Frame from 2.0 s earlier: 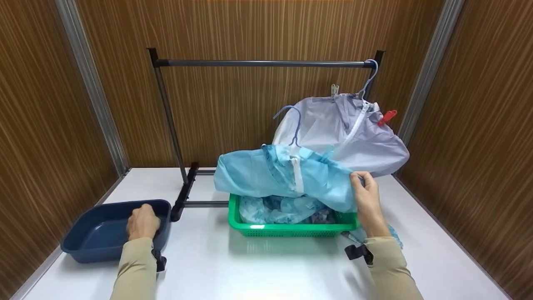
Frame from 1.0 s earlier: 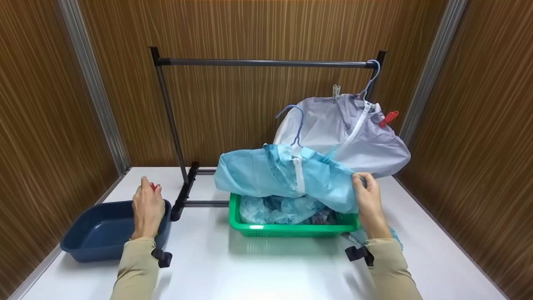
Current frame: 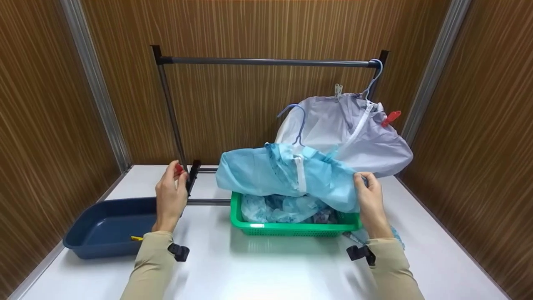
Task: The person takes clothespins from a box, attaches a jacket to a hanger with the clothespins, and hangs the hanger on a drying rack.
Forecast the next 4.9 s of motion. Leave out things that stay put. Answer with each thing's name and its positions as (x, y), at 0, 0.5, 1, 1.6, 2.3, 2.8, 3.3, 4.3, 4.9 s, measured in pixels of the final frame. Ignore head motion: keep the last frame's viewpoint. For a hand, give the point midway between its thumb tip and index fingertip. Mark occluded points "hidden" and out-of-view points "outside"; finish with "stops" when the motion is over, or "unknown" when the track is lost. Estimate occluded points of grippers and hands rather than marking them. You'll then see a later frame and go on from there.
red clothespin: (178, 170) (190, 167) (201, 162) (215, 156) (242, 148) (251, 146) (254, 150) (246, 151) (250, 144)
left hand: (188, 166) (200, 164) (209, 159) (220, 152) (244, 142) (255, 141) (260, 145) (245, 159) (246, 151)

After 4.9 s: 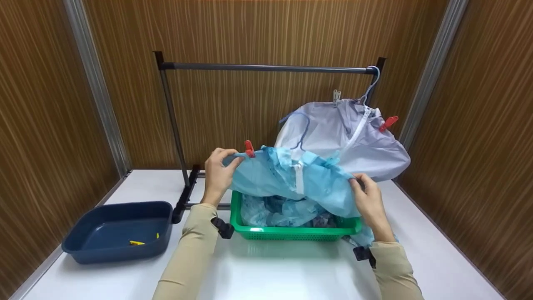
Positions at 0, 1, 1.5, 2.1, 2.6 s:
red clothespin: (250, 148) (272, 118) (280, 108) (296, 96) (309, 90)
light blue jacket: (293, 182) (301, 170) (306, 165) (312, 157) (321, 154)
blue clothes hanger: (300, 144) (321, 120) (327, 111) (343, 99) (354, 92)
left hand: (246, 155) (254, 200) (253, 226) stops
right hand: (353, 177) (373, 164) (376, 162) (381, 157) (392, 151)

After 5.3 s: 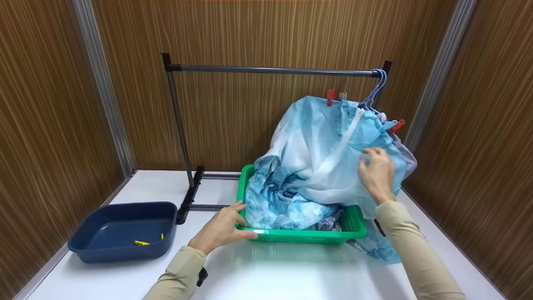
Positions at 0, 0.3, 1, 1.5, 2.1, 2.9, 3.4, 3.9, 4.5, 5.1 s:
green plastic basket: (301, 211) (301, 211) (301, 211) (301, 211) (301, 211) (295, 209) (289, 207) stops
left hand: (257, 230) (257, 230) (257, 231) (257, 230) (256, 230) (252, 230) (244, 229) stops
right hand: (365, 152) (336, 161) (291, 207) (302, 205) (305, 208) (339, 169) (363, 156) (361, 165) (340, 168) (332, 175)

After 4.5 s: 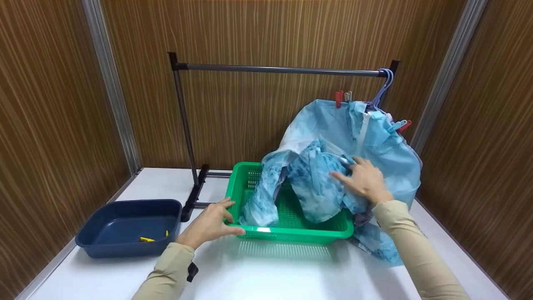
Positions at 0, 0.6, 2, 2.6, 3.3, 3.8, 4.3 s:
right hand: (345, 168) (336, 175) (356, 163) (307, 169) (266, 200) (266, 208) (264, 219)

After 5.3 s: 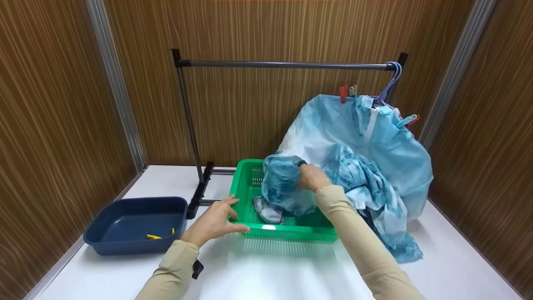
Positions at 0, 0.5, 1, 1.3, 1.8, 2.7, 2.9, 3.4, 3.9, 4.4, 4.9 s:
right hand: (303, 181) (279, 181) (280, 215) (278, 203) (303, 174) (299, 206) (302, 194) (329, 147) (366, 143) (374, 153) (354, 161)

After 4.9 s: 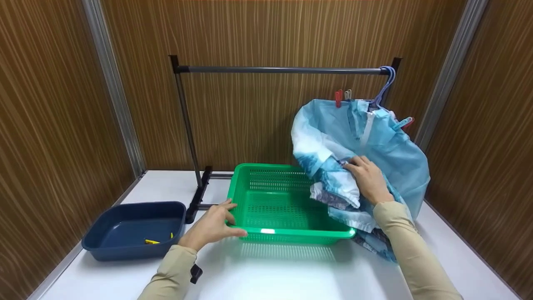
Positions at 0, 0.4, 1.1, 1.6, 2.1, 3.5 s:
green plastic basket: (290, 204) (290, 204) (290, 204) (286, 204) (268, 201) (260, 198)
left hand: (246, 229) (247, 229) (246, 229) (243, 229) (224, 229) (218, 226)
right hand: (351, 164) (350, 170) (338, 190) (345, 176) (354, 179) (326, 186)

